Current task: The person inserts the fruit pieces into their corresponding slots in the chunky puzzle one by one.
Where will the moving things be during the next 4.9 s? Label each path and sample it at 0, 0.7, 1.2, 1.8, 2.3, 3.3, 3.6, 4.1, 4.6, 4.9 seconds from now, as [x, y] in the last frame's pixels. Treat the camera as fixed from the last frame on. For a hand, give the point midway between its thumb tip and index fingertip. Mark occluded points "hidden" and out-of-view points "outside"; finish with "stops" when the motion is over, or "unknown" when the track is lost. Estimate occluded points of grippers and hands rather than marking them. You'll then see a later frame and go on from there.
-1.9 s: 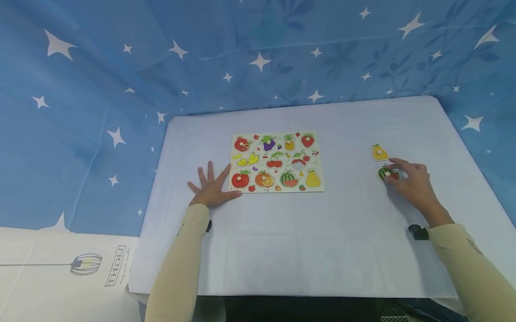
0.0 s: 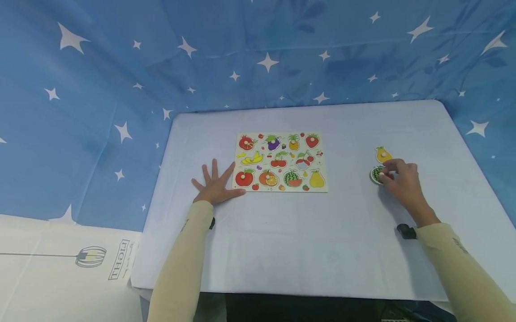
watermelon puzzle piece: [380, 175] [350, 172] [337, 171] [322, 172] [308, 174] [293, 179] stops
right hand: [389, 170] [359, 170] [344, 170] [329, 171] [315, 174] [298, 180] [298, 180] [294, 174] [316, 156] [333, 153]

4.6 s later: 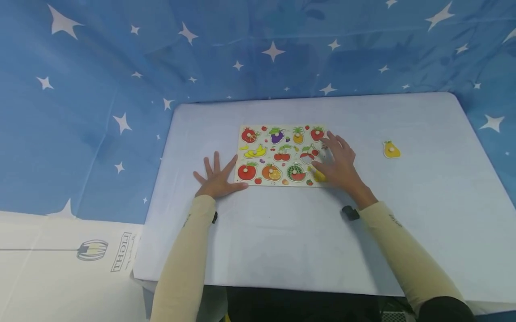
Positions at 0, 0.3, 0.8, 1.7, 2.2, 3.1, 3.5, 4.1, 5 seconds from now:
yellow pear puzzle piece: [391, 150] [391, 150] [391, 150] [392, 150] [392, 151] [377, 156] [364, 156] [354, 157] [332, 168]
right hand: [322, 151] [339, 148] [362, 143] [396, 148] [398, 147] [387, 151] [373, 152] [362, 154] [338, 164]

